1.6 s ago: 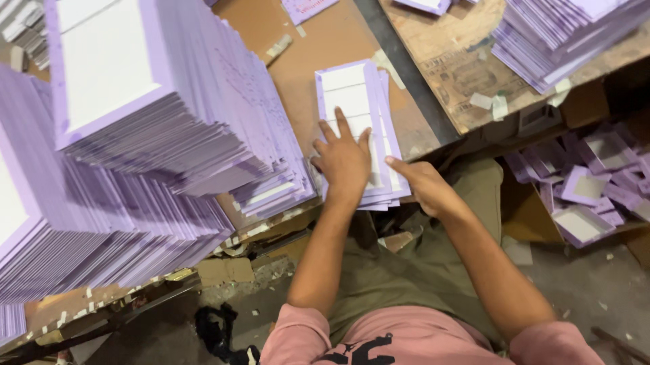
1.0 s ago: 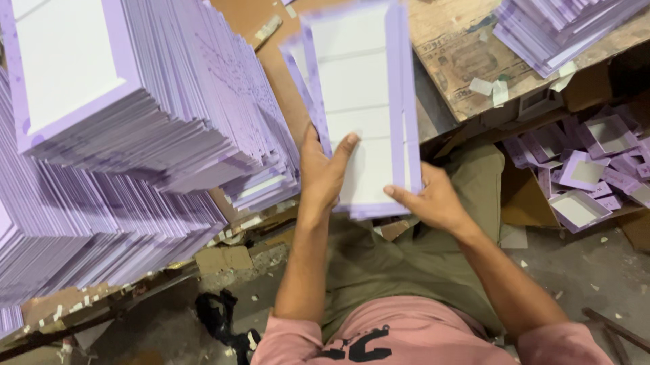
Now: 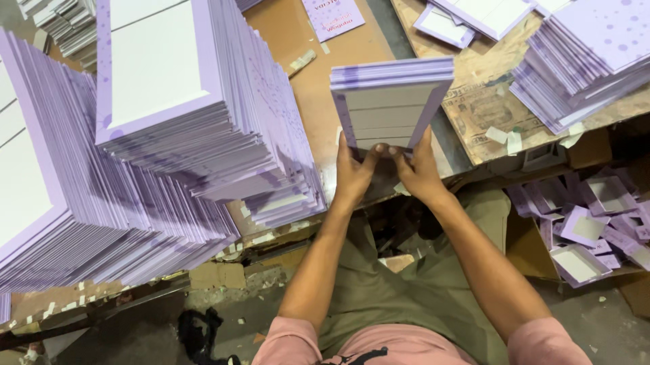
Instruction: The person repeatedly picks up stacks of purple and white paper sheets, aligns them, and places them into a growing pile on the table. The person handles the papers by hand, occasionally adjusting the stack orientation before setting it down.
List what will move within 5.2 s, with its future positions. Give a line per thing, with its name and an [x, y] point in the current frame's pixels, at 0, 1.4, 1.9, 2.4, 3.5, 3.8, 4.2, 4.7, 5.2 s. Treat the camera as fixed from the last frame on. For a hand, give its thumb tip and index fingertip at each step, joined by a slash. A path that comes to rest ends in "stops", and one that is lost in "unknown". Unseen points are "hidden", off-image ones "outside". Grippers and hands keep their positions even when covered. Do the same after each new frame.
small stack of purple-bordered white sheets: [391, 106] [323, 98] outside [106, 2] [137, 5] [133, 2] [139, 15] [145, 6] [144, 4]
left hand: [382, 140]/[364, 122] [299, 245]/[240, 187] outside [89, 49]/[102, 38] [114, 52]/[110, 54] [97, 29]/[42, 19] outside outside outside/[129, 16]
right hand: [394, 147]/[417, 110] [382, 202]/[383, 150] [390, 131]/[393, 75] [400, 156]/[415, 118] [386, 177]/[394, 146] [384, 174]/[388, 148] [334, 82]/[310, 39] [203, 30]/outside [188, 15]/outside

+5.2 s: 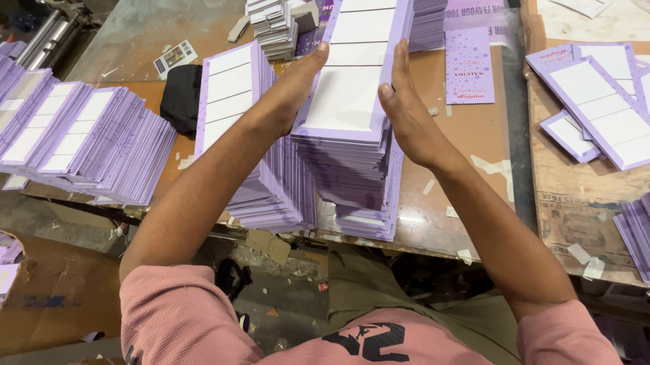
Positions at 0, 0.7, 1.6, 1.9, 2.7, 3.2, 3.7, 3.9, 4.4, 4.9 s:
small stack of purple-bordered white sheets: [355, 59] [372, 54] stops
thick stack of purple dotted sheets: hidden outside outside outside outside [596, 207] [603, 211] [604, 211] [607, 209] [608, 207]
left hand: [322, 44]/[336, 55] [341, 172]/[329, 129] outside outside outside/[647, 236] [566, 194]/[562, 204] [581, 190]/[548, 193] [571, 192]/[545, 199] [568, 190]/[550, 190] [556, 199]/[543, 194]
right hand: [388, 87]/[401, 46] outside outside outside outside [575, 228]/outside [564, 233]/outside [570, 229]/outside [564, 227]/outside [564, 228]/outside

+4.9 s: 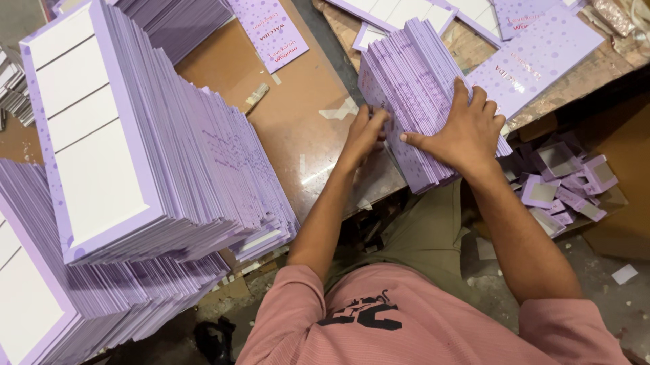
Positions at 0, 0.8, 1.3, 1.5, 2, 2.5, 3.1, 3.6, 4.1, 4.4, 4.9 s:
purple-bordered white sheet: hidden [383, 119] [347, 148] [328, 144] [324, 145] [324, 145] [324, 145] [324, 145] [324, 145] [324, 145] hidden
purple-bordered sheet with grey panels: hidden hidden hidden hidden [382, 127] [383, 126] [383, 128] [364, 136] [328, 143] [322, 143] [322, 143]
left hand: [389, 115]/[380, 115] [397, 99]/[385, 103] [333, 142]/[311, 131] [339, 129]/[309, 111] [394, 105]/[374, 93] [397, 96]/[373, 89] [399, 102]/[368, 87] [373, 126]/[356, 100] [319, 131]/[296, 112] [391, 105]/[357, 87] [394, 99]/[353, 71]

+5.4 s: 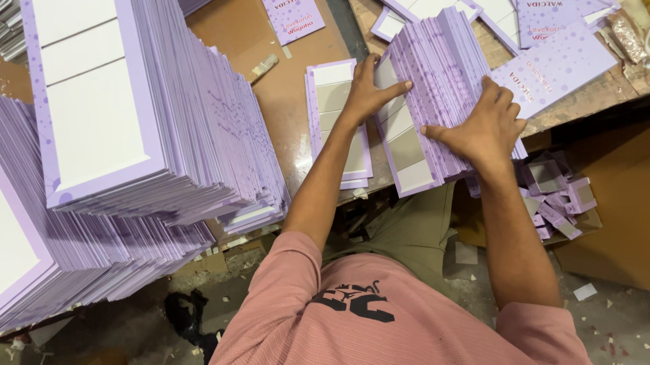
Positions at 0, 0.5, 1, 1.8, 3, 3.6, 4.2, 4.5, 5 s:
purple-bordered sheet with one grey panel: [401, 127] [408, 140] [402, 127] [384, 153] [320, 111] stops
purple-bordered sheet with grey panels: hidden hidden hidden [399, 124] [412, 118] [406, 122] [401, 125] [404, 124] [394, 130]
left hand: [409, 88]/[377, 56] [409, 91]/[386, 67] [420, 212]/[417, 156] [393, 188]/[385, 147] [416, 74]/[386, 43] [404, 67]/[384, 52] [387, 78]/[383, 54] [391, 80]/[389, 55] [389, 79]/[388, 64]
right hand: [428, 136]/[493, 81] [426, 133]/[492, 80] [425, 127]/[490, 75] [425, 129]/[493, 77] [429, 128]/[500, 75] [415, 133]/[483, 79] [409, 134]/[476, 82] stops

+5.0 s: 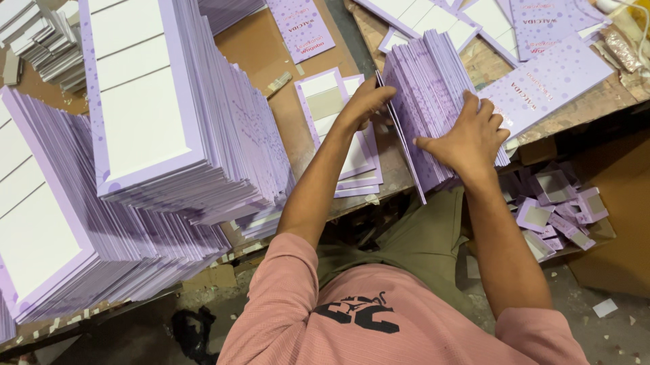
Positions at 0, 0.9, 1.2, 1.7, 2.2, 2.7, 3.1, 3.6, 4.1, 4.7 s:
purple-bordered sheet with grey panels: [400, 137] [378, 153] [388, 166] [341, 130] [341, 130] [341, 130] [341, 130] [341, 130] hidden hidden
purple-bordered sheet with grey panels: hidden [410, 133] [410, 133] [410, 133] [412, 129] [412, 132] [400, 138] [404, 138] [336, 101] [331, 119]
left hand: [394, 90]/[392, 77] [366, 129]/[354, 101] [369, 149]/[350, 124] [395, 111]/[374, 89] [404, 116]/[383, 94] [411, 107]/[387, 89] [399, 108]/[374, 88] [390, 138]/[402, 126] [325, 104]/[308, 87] [412, 98]/[396, 85]

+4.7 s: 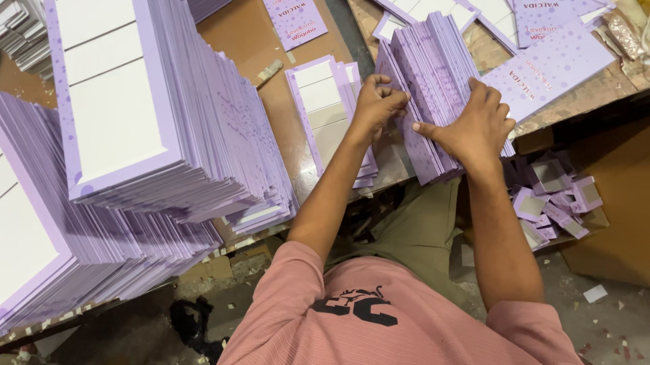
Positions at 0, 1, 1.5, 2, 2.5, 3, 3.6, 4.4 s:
purple-bordered sheet with grey stripe: [404, 117] [401, 113] [399, 114] [400, 115] [396, 115] [393, 118] [371, 138] [327, 117]
left hand: [408, 92]/[391, 78] [408, 92]/[390, 78] [403, 90]/[376, 70] [409, 94]/[376, 71] [402, 99]/[379, 66] [399, 110]/[386, 82] [361, 128]/[336, 104] [394, 95]/[367, 73]

